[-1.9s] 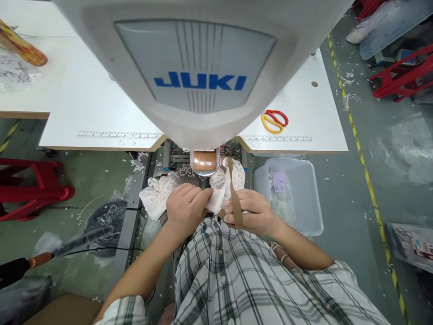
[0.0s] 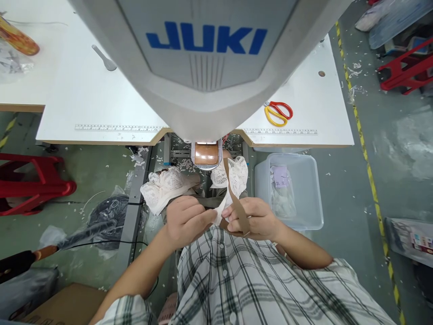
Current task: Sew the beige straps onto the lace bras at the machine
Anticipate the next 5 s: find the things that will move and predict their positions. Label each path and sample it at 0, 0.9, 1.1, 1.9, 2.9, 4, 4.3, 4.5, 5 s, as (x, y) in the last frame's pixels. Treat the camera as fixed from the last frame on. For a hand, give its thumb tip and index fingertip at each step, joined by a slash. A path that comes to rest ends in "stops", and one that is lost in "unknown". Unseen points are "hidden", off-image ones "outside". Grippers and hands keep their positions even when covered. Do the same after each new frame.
white lace bra: (229, 181) (213, 193) (212, 193) (237, 175) (238, 196) (231, 179) (220, 189) (221, 181) (232, 184)
beige strap: (235, 199) hidden hidden hidden hidden hidden hidden hidden (248, 178)
left hand: (211, 217)/(215, 217) (202, 200)/(204, 199) (201, 202)/(203, 197) (193, 173)/(186, 174) (45, 137)/(57, 154) (228, 198)/(225, 203) (234, 208)/(234, 199) (219, 187)/(224, 182) (236, 206)/(225, 213)
right hand: (229, 229)/(227, 231) (233, 160)/(229, 153) (231, 161)/(229, 161) (294, 157)/(294, 156) (271, 182)/(266, 176) (229, 193)/(229, 197) (232, 173)/(233, 177) (219, 184)/(220, 185) (231, 209)/(230, 206)

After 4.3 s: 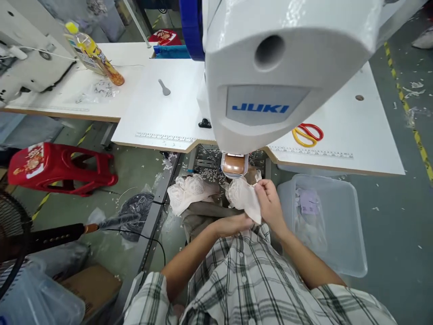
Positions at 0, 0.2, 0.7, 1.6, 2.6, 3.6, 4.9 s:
white lace bra: (244, 196) (245, 189) (256, 193) (246, 186) (251, 186) (257, 186) (237, 178)
beige strap: hidden hidden (272, 190) (255, 178) (265, 180) (270, 196) (244, 159)
left hand: (257, 215)/(256, 208) (243, 194)/(248, 192) (258, 213)/(246, 218) (252, 193)/(250, 186) (259, 201)/(255, 201) (264, 203)/(258, 205) (222, 215)/(217, 166)
right hand: (257, 184)/(257, 188) (244, 192)/(244, 193) (253, 215)/(252, 213) (255, 193)/(251, 194) (256, 203)/(257, 207) (263, 204)/(263, 205) (258, 175)/(263, 179)

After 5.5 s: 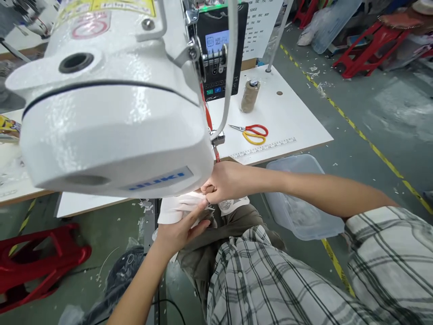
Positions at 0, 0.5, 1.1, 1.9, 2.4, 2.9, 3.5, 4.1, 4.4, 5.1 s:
white lace bra: (184, 206) (185, 205) (188, 207) (189, 210) (226, 201) (216, 199) (211, 199) (207, 202) (206, 203) (234, 209)
beige strap: hidden hidden (207, 183) hidden hidden hidden hidden hidden hidden (226, 207)
left hand: (204, 215)/(206, 198) (205, 213)/(205, 196) (207, 214)/(204, 196) (206, 210)/(201, 192) (206, 208)/(198, 187) (208, 206)/(201, 188) (212, 205)/(199, 187) (211, 207)/(195, 188) (225, 217)/(196, 196) (230, 228)/(229, 229)
right hand: (209, 197)/(222, 189) (210, 189)/(206, 192) (218, 192)/(209, 196) unknown

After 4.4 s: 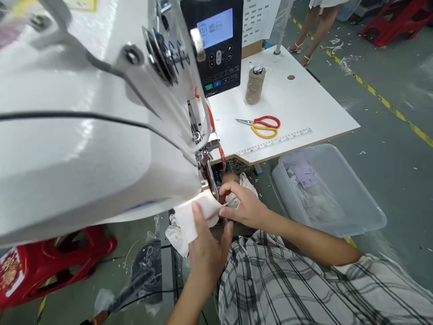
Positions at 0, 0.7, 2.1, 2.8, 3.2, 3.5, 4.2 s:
white lace bra: (206, 209) (237, 214) (242, 215) (225, 221) (221, 224) (216, 228) (212, 223)
red and yellow scissors: (262, 125) (262, 125) (256, 124) (260, 221) (246, 222) (257, 224) (240, 224)
left hand: (228, 222)/(195, 203) (233, 236)/(233, 235) (219, 230)/(220, 233) (210, 225)/(213, 227) (213, 230)/(214, 236) (203, 230)/(209, 234) (202, 227)/(206, 235)
right hand: (216, 208)/(219, 198) (234, 236)/(242, 242) (266, 122)/(263, 119) (260, 242)/(252, 226) (245, 239)/(236, 226) (252, 241)/(244, 227) (233, 240)/(225, 226)

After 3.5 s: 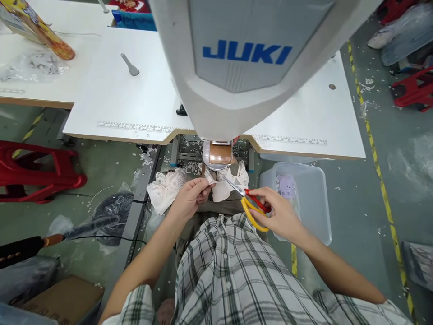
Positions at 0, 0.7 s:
red and yellow scissors: (249, 201) (232, 197)
right hand: (249, 208)/(245, 195) (230, 203)/(226, 189)

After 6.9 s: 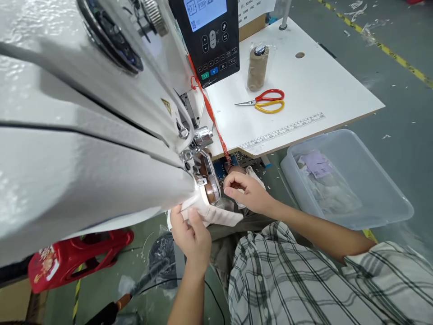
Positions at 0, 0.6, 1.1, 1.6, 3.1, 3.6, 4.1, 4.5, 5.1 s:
white lace bra: (211, 211) (209, 211) (216, 217) (246, 226) (248, 253) (240, 256) (233, 258) (228, 259) (228, 254)
beige strap: hidden hidden (220, 185) (252, 204) (220, 269) (215, 264) (211, 260) (209, 257) (212, 252)
left hand: (189, 210)/(182, 198) (182, 207)/(183, 198) (223, 237)/(204, 219) (232, 256)/(234, 236) unknown
right hand: (223, 190)/(227, 193) (221, 194)/(226, 197) (223, 212)/(223, 210) (243, 238)/(245, 243) (239, 304)/(245, 284) unknown

